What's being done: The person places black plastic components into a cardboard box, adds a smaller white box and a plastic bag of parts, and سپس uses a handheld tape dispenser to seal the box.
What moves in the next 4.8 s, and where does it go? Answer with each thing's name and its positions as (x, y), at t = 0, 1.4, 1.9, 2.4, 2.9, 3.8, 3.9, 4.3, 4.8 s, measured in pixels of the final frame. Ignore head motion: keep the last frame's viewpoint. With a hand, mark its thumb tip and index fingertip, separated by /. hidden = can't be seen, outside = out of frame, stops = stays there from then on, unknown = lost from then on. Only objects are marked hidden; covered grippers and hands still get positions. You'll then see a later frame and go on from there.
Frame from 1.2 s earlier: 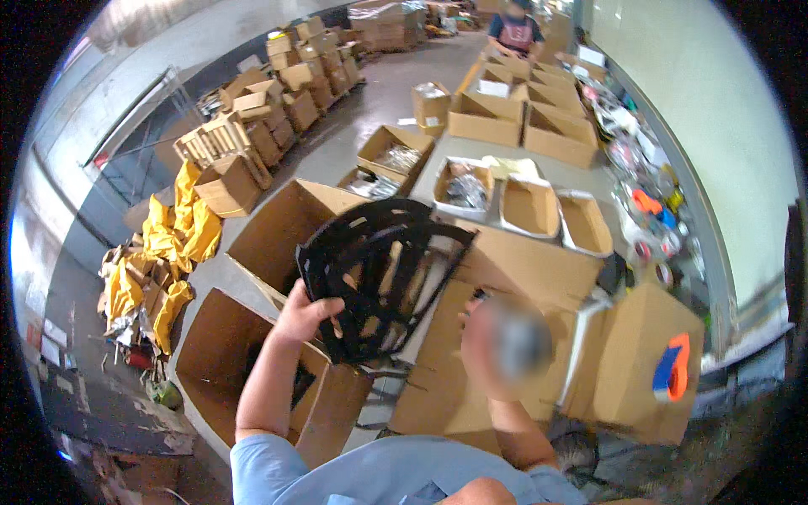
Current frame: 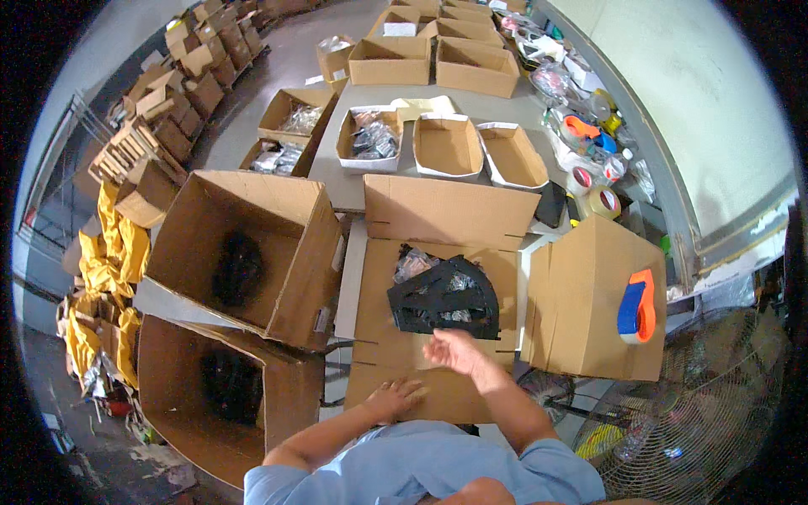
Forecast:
flat folding cardboard box: (436, 322) (442, 299) stops
orange and blue tape dispenser: (636, 307) (636, 307) (636, 307) (636, 307) (636, 307) (648, 293) (641, 269) (460, 255) (448, 385)
left hand: (403, 409)/(418, 397) (436, 321)/(436, 297) (437, 318)/(439, 296) stops
right hand: (440, 323)/(435, 333) (454, 311)/(466, 289) (452, 304)/(462, 283) (445, 271)/(460, 250) (439, 295)/(455, 272) (625, 312)/(641, 298) (609, 292)/(629, 273) (455, 257)/(460, 241) (440, 378)/(444, 366)

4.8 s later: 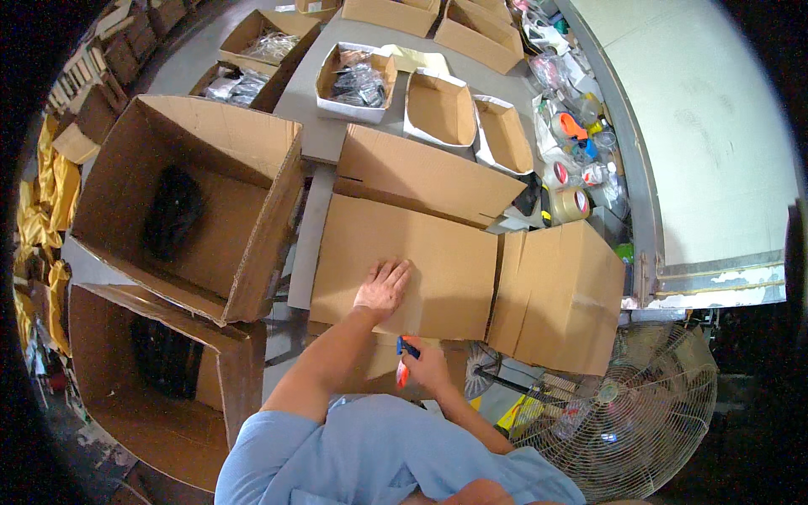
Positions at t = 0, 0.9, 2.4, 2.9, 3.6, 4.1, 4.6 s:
flat folding cardboard box: (404, 268) (399, 269) (380, 292) (384, 286) (380, 293) (395, 290) (396, 283)
orange and blue tape dispenser: (405, 360) (460, 292) (460, 292) (459, 299) (382, 251) (408, 275) (391, 271)
left hand: (404, 294)/(410, 270) (416, 333)/(424, 307) (324, 307)/(316, 311) (338, 275)/(330, 272) (313, 240)/(329, 247) (328, 251)/(328, 257) (344, 259)/(338, 260)
right hand: (405, 356)/(407, 343) (392, 258)/(419, 235) (345, 206)/(355, 204) (420, 293)/(428, 270) (374, 282)/(370, 251) (404, 302)/(383, 270) (389, 290)/(371, 265)

